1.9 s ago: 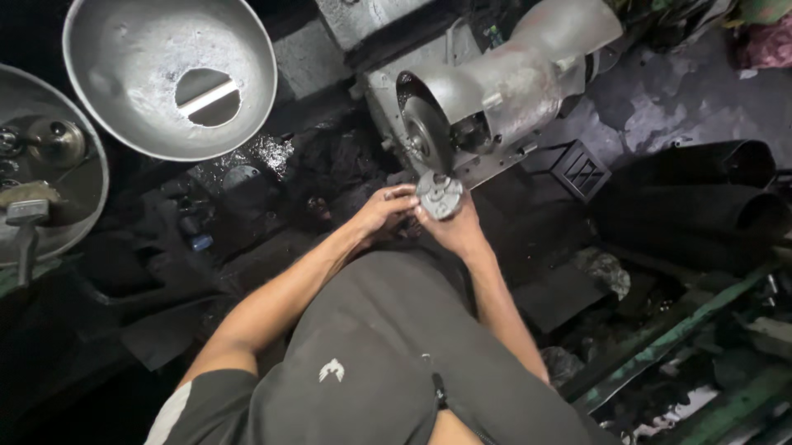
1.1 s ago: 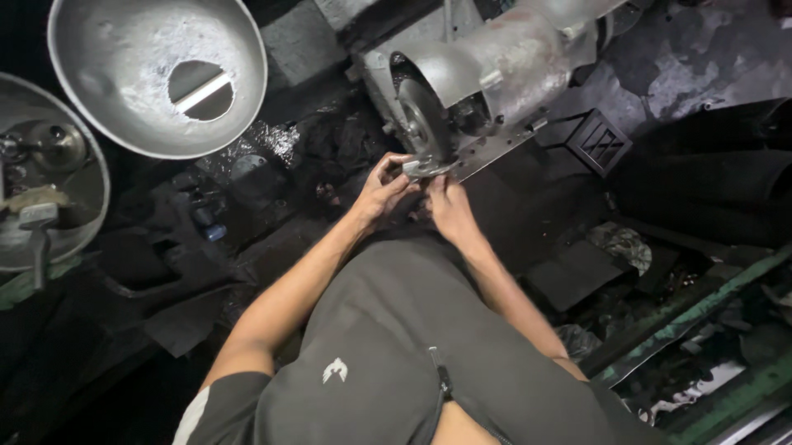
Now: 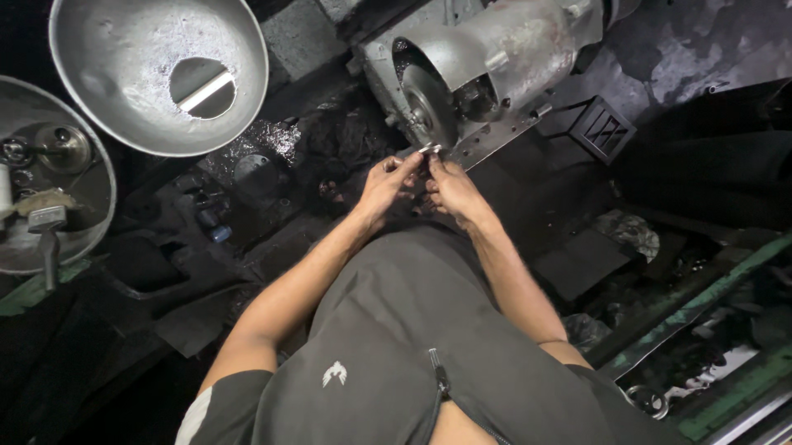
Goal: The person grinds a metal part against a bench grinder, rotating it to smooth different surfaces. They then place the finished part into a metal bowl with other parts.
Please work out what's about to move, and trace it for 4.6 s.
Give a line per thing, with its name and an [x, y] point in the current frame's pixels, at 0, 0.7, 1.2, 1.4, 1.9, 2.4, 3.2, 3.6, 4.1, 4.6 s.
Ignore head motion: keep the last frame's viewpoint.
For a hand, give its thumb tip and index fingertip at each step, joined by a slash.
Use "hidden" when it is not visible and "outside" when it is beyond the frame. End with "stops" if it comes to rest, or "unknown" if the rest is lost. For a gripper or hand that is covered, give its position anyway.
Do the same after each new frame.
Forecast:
steel crank disc with shaft: [423, 153] [439, 152] [413, 163] [415, 166] [424, 160] [428, 176] [417, 163] [420, 159] [434, 160] [443, 177]
left hand: [416, 158]/[412, 172] [425, 157]/[424, 168] [403, 187]/[401, 161] [409, 182]/[405, 165] [423, 163]/[410, 161] [422, 192]/[420, 172] [413, 178]/[406, 169] [417, 168]/[404, 165] [438, 161]/[421, 162] [440, 193]/[433, 170]
right hand: [433, 157]/[424, 176] [442, 153]/[441, 174] [428, 164]/[421, 184] [432, 165]/[426, 188] [440, 160]/[436, 180] [444, 175]/[434, 199] [435, 161]/[428, 187] [436, 158]/[429, 184] [452, 160]/[443, 186] [459, 176]/[454, 203]

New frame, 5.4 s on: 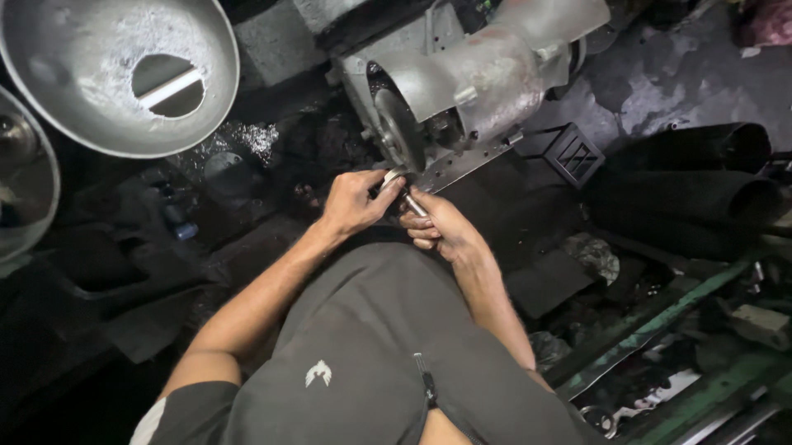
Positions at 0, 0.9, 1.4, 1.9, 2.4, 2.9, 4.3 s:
steel crank disc with shaft: [397, 184] [391, 185] [396, 182] [415, 192] [393, 184] [387, 175] [385, 183]
left hand: [401, 183]/[391, 182] [384, 199]/[384, 181] [394, 185]/[390, 180] [407, 204]/[409, 182] [385, 198]/[383, 189] [380, 186]/[376, 181] [380, 194]/[372, 189]
right hand: [416, 186]/[413, 210] [408, 189]/[397, 215] [411, 184]/[403, 209] [426, 195]/[408, 203] [410, 186]/[397, 210] [404, 178]/[393, 202] [405, 185]/[394, 210]

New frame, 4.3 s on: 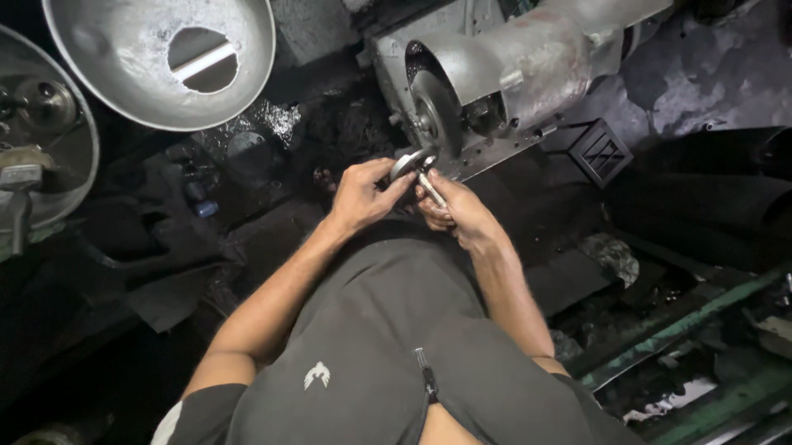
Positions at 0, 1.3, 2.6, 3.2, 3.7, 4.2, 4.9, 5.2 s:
steel crank disc with shaft: [415, 167] [416, 170] [433, 177] [419, 163] [417, 162] [444, 173] [415, 162] [415, 162]
left hand: [410, 178]/[402, 173] [410, 189]/[408, 176] [428, 186]/[425, 171] [413, 174]/[411, 162] [421, 159]/[405, 165] [442, 184]/[436, 175] [414, 165]/[403, 165] [418, 168]/[404, 162]
right hand: [434, 170]/[422, 196] [437, 174]/[423, 197] [448, 184]/[433, 203] [437, 171]/[423, 196] [435, 165]/[424, 189] [456, 178]/[443, 193] [435, 164]/[423, 190] [435, 166]/[427, 187]

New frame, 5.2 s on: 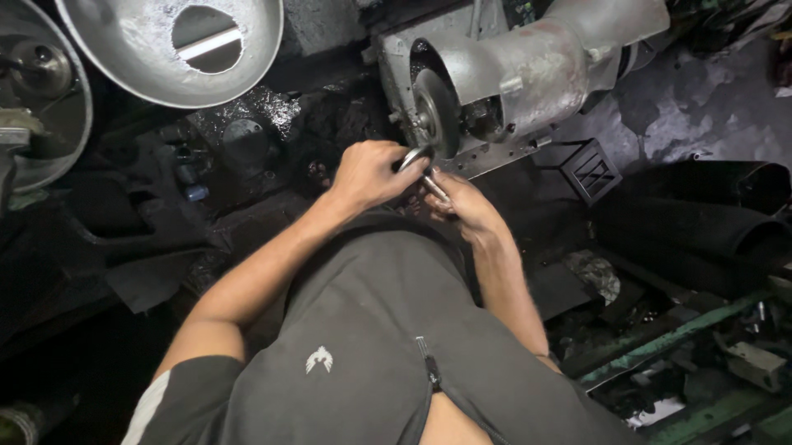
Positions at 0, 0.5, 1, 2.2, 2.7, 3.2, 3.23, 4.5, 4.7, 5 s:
steel crank disc with shaft: [418, 162] [419, 162] [421, 168] [406, 179] [415, 159] [417, 166] [417, 166] [418, 163] [432, 180] [411, 193]
left hand: [421, 167]/[407, 161] [415, 168]/[402, 165] [416, 179]/[411, 165] [397, 196]/[396, 179] [409, 165]/[403, 163] [418, 171]/[409, 166] [417, 176]/[410, 168] [419, 158]/[394, 159] [427, 181]/[416, 180] [400, 188]/[403, 187]
right hand: [437, 168]/[427, 188] [442, 167]/[427, 190] [445, 170]/[432, 191] [420, 188]/[410, 209] [441, 168]/[429, 194] [442, 176]/[431, 200] [443, 176]/[431, 200] [441, 171]/[423, 194] [447, 195]/[432, 215] [416, 208]/[406, 224]

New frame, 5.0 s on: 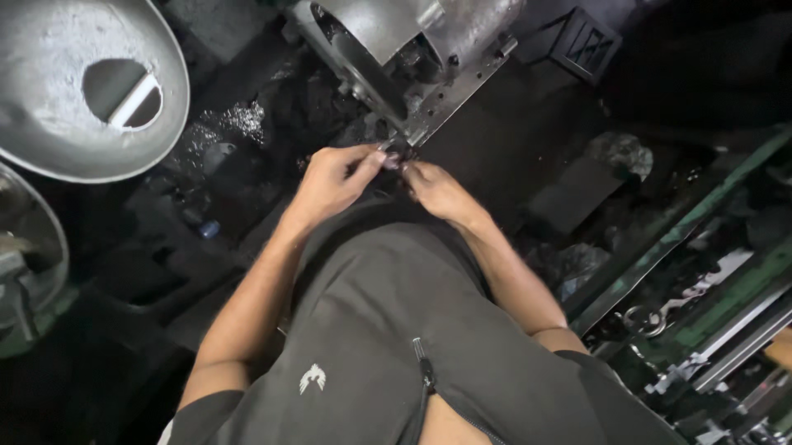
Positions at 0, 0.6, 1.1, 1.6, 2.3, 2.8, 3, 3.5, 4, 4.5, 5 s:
steel crank disc with shaft: [394, 153] [363, 140] [368, 130] [403, 123] [398, 142] [371, 130] [379, 128] [430, 152] [425, 140] [408, 123] [409, 129]
left hand: [379, 155]/[382, 151] [357, 168]/[358, 154] [367, 149]/[364, 136] [402, 126]/[395, 126] [408, 169]/[399, 154] [371, 147]/[367, 141] [375, 133]/[367, 127] [414, 145]/[424, 153] [401, 141]/[424, 133] [371, 114]/[397, 108] [372, 120]/[397, 117]
right hand: [405, 164]/[402, 183] [392, 142]/[381, 168] [402, 124]/[399, 151] [428, 113]/[430, 142] [419, 132]/[421, 160] [402, 121]/[398, 151] [408, 124]/[402, 154] [461, 150]/[464, 157] [429, 138]/[433, 126] [404, 133]/[408, 107] [403, 139]/[408, 129]

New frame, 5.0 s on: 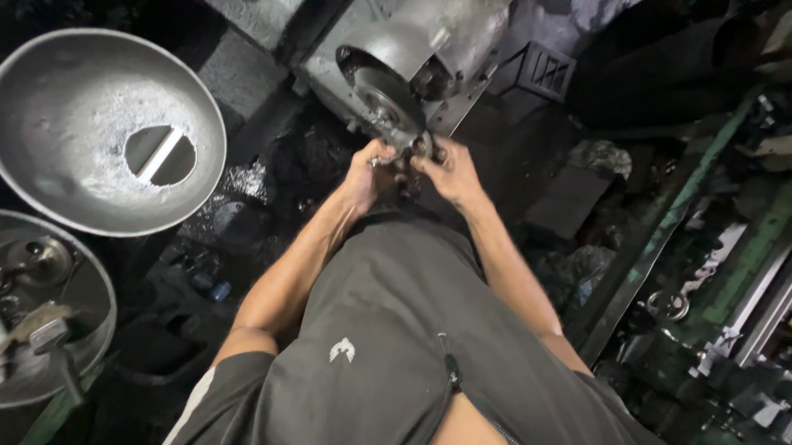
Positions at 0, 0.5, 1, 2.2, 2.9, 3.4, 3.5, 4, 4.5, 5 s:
steel crank disc with shaft: [421, 151] [421, 147] [420, 142] [431, 136] [405, 135] [389, 128] [392, 133] [393, 125] [414, 134] [407, 148]
left hand: [389, 147]/[409, 142] [394, 141]/[409, 139] [390, 132]/[411, 135] [410, 140]/[413, 122] [379, 156]/[394, 146] [348, 138]/[381, 142] [351, 139]/[385, 145] [350, 133]/[384, 136] [382, 145]/[399, 149] [398, 155]/[404, 147]
right hand: [415, 162]/[418, 153] [416, 154]/[415, 142] [412, 149]/[412, 132] [430, 149]/[426, 121] [416, 143]/[416, 124] [386, 139]/[389, 130] [390, 143]/[391, 136] [387, 133]/[388, 120] [422, 136]/[421, 118] [415, 145]/[410, 132]

